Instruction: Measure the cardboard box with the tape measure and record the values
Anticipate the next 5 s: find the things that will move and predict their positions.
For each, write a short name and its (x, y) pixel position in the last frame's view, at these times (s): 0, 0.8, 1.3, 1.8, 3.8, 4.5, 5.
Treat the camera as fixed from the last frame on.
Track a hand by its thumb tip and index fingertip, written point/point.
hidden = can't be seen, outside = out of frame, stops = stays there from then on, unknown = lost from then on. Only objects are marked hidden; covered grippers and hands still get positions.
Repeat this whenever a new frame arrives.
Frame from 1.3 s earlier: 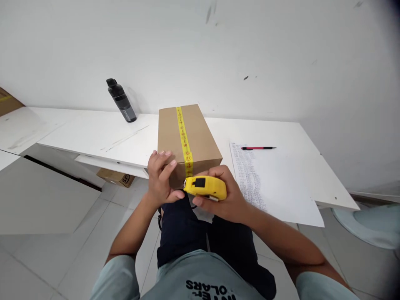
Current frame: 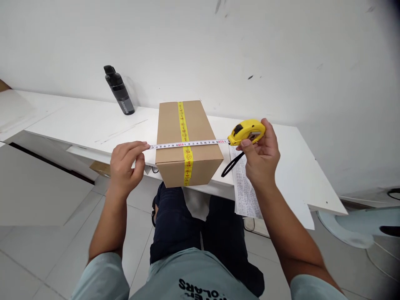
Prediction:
yellow tape measure: (248, 133) (232, 134) (233, 207) (224, 227) (227, 183) stops
left hand: (142, 156)/(150, 147) (156, 145)/(158, 141) (204, 210)/(206, 201) (222, 246)/(220, 213) (237, 190)/(235, 171) (236, 189)/(234, 169) (236, 188)/(233, 166)
right hand: (241, 142)/(261, 119) (226, 146)/(249, 122) (228, 219)/(233, 208) (223, 228)/(217, 220) unknown

